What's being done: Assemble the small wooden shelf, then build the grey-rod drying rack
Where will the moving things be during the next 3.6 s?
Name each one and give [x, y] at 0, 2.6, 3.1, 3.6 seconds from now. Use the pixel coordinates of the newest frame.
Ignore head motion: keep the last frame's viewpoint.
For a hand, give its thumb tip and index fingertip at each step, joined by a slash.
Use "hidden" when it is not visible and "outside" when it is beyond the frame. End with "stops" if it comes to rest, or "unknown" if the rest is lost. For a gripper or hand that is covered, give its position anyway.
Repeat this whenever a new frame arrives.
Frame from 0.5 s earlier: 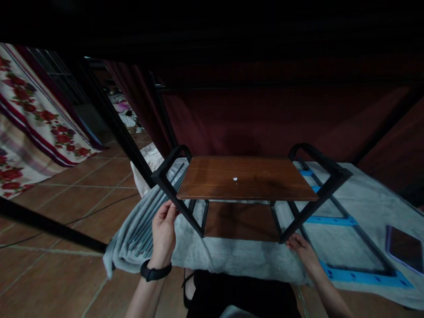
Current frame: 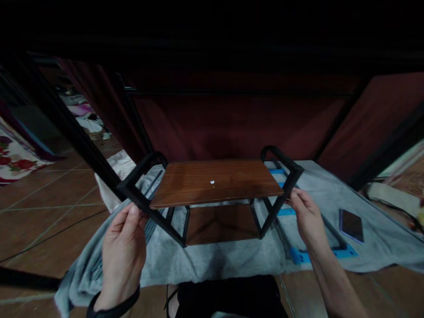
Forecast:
left hand: [140, 206]/[140, 203] [169, 165]/[172, 168] unknown
right hand: [293, 194]/[287, 191] [272, 157]/[272, 166] [271, 154]/[273, 165] [266, 157]/[270, 164]

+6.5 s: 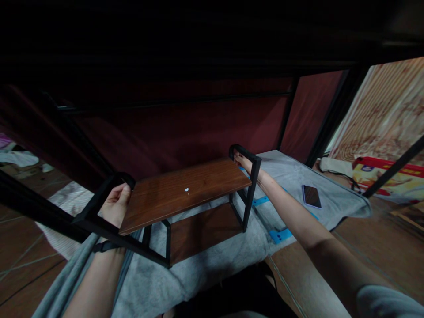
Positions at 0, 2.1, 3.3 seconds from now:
left hand: [131, 185]/[130, 189] [126, 194]/[124, 190] [112, 239]/[103, 236]
right hand: [232, 155]/[236, 160] [233, 155]/[234, 160] [257, 181]/[256, 189]

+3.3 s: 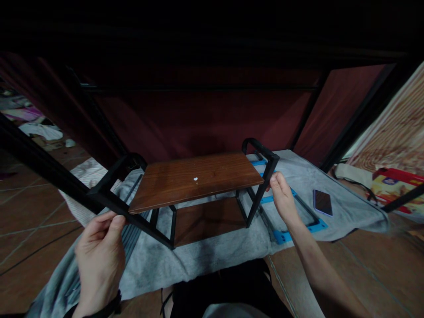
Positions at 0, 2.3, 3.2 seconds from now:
left hand: [125, 215]/[117, 211] [117, 216]/[120, 209] [148, 163]/[148, 166]
right hand: [272, 178]/[269, 186] [279, 172]/[273, 178] [249, 146]/[250, 154]

